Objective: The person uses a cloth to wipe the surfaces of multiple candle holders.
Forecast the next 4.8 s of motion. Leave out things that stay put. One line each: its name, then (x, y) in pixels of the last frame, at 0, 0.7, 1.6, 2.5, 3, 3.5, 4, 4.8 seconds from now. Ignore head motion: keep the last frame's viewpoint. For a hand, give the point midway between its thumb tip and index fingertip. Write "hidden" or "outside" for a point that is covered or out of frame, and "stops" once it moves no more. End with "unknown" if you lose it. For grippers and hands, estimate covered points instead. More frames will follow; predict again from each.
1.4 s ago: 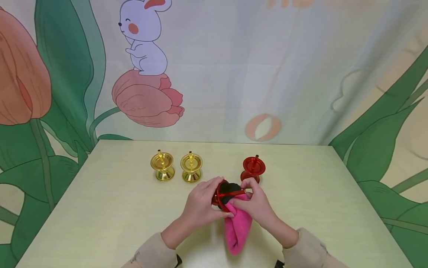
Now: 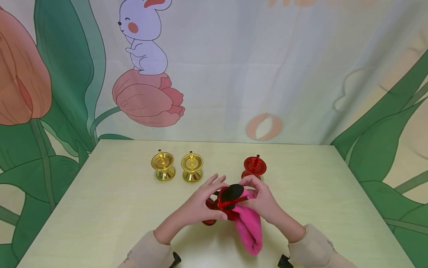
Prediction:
pink cloth with black trim: (248, 223) (247, 222) (246, 222) (247, 222) (245, 220) (247, 221) (251, 215) (240, 195)
red candle holder: (219, 205) (222, 198) (218, 196) (220, 197) (225, 192) (221, 197) (224, 209) (215, 186)
left hand: (229, 196) (228, 189) (224, 183) (225, 185) (228, 185) (228, 190) (230, 196) (213, 171)
right hand: (236, 188) (238, 183) (236, 183) (236, 184) (238, 181) (236, 183) (237, 181) (246, 170)

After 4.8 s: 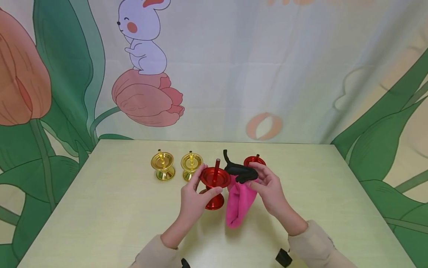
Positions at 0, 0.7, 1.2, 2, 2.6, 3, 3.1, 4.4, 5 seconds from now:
pink cloth with black trim: (239, 195) (226, 208) (225, 211) (234, 216) (237, 212) (238, 214) (238, 214) (242, 212) (246, 213)
red candle holder: (215, 186) (215, 182) (216, 184) (220, 193) (225, 187) (225, 190) (225, 191) (227, 190) (229, 191)
left hand: (213, 171) (213, 169) (213, 174) (216, 173) (221, 175) (224, 180) (224, 180) (226, 178) (223, 179)
right hand: (246, 170) (235, 179) (233, 182) (235, 179) (239, 179) (240, 180) (240, 181) (242, 181) (245, 182)

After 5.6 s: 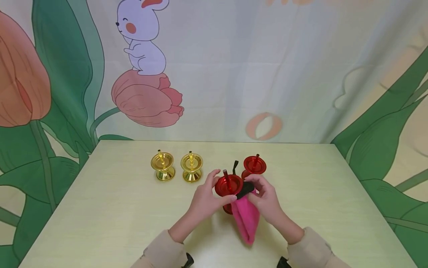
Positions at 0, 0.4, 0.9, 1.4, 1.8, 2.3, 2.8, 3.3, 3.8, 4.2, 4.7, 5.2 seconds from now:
pink cloth with black trim: (246, 211) (253, 214) (260, 212) (270, 206) (275, 206) (276, 205) (276, 206) (278, 205) (283, 200) (288, 198) stops
red candle holder: (229, 191) (232, 197) (231, 192) (226, 176) (225, 166) stops
left hand: (227, 178) (228, 183) (226, 175) (222, 161) (225, 158) (224, 160) (223, 161) (224, 158) (245, 158) (251, 159) (252, 162) (254, 165)
right hand: (243, 183) (246, 181) (253, 178) (268, 174) (272, 175) (275, 177) (275, 178) (277, 177) (285, 172) (291, 170) (294, 171) (295, 171)

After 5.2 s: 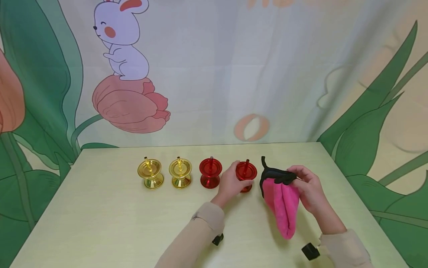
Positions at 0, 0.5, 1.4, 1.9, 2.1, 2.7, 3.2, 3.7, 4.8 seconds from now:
pink cloth with black trim: (281, 199) (281, 195) (275, 191) (260, 186) (259, 189) (261, 187) (260, 198) (262, 201) (252, 191)
red candle holder: (246, 174) (244, 183) (249, 205) (240, 198) (239, 197) (245, 199) (243, 199) (240, 194) (229, 199)
left hand: (244, 167) (244, 174) (249, 187) (241, 183) (240, 181) (245, 184) (244, 188) (245, 186) (235, 194)
right hand: (283, 171) (286, 168) (278, 171) (266, 184) (264, 184) (263, 175) (255, 179) (260, 180) (253, 192)

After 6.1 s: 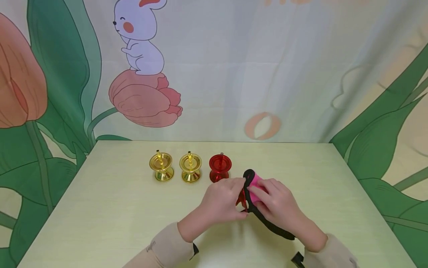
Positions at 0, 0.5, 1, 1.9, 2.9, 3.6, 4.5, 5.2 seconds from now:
pink cloth with black trim: (256, 194) (258, 197) (253, 198) (248, 199) (243, 190) (240, 192) (250, 199) (248, 205)
red candle holder: (241, 198) (243, 199) (235, 199) (228, 197) (222, 195) (221, 196) (222, 195) (220, 189)
left hand: (245, 191) (246, 192) (243, 193) (237, 190) (235, 191) (233, 190) (229, 189) (228, 180)
right hand: (248, 188) (249, 190) (246, 191) (240, 192) (237, 189) (234, 191) (241, 186) (238, 189)

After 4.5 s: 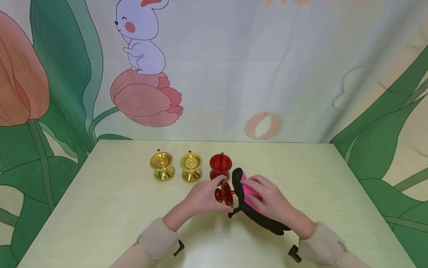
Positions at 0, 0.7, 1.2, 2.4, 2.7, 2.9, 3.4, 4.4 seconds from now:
pink cloth with black trim: (250, 199) (248, 204) (241, 208) (250, 213) (251, 212) (251, 213) (247, 215) (248, 220)
red candle holder: (223, 194) (220, 189) (220, 187) (225, 200) (223, 197) (221, 199) (221, 197) (221, 204)
left hand: (229, 189) (228, 180) (229, 181) (237, 191) (234, 188) (234, 189) (230, 181) (230, 186)

